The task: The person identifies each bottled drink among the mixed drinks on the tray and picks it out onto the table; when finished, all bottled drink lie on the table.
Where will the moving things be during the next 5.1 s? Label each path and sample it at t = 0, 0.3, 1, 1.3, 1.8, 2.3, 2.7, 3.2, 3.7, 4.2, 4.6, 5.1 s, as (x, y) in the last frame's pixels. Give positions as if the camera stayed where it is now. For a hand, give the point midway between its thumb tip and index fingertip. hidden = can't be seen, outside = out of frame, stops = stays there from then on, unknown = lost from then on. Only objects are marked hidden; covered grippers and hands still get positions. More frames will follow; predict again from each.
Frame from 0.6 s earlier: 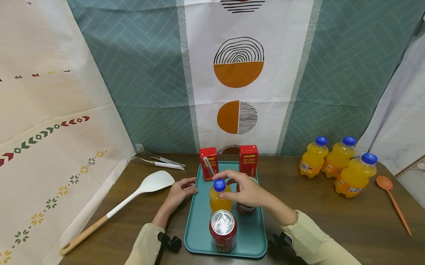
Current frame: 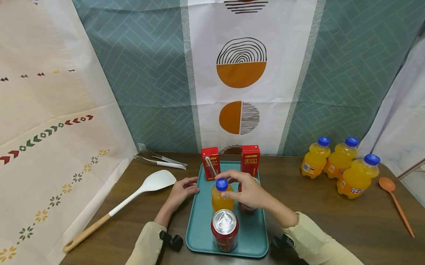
orange soda bottle with blue cap: (222, 197) (222, 197) (227, 185) (235, 170) (263, 150) (292, 162) (306, 173) (319, 176) (326, 176) stops
right hand: (215, 186) (215, 187) (224, 168) (238, 153) (273, 129) (299, 138) (310, 151) (326, 155) (333, 157) (338, 157) stops

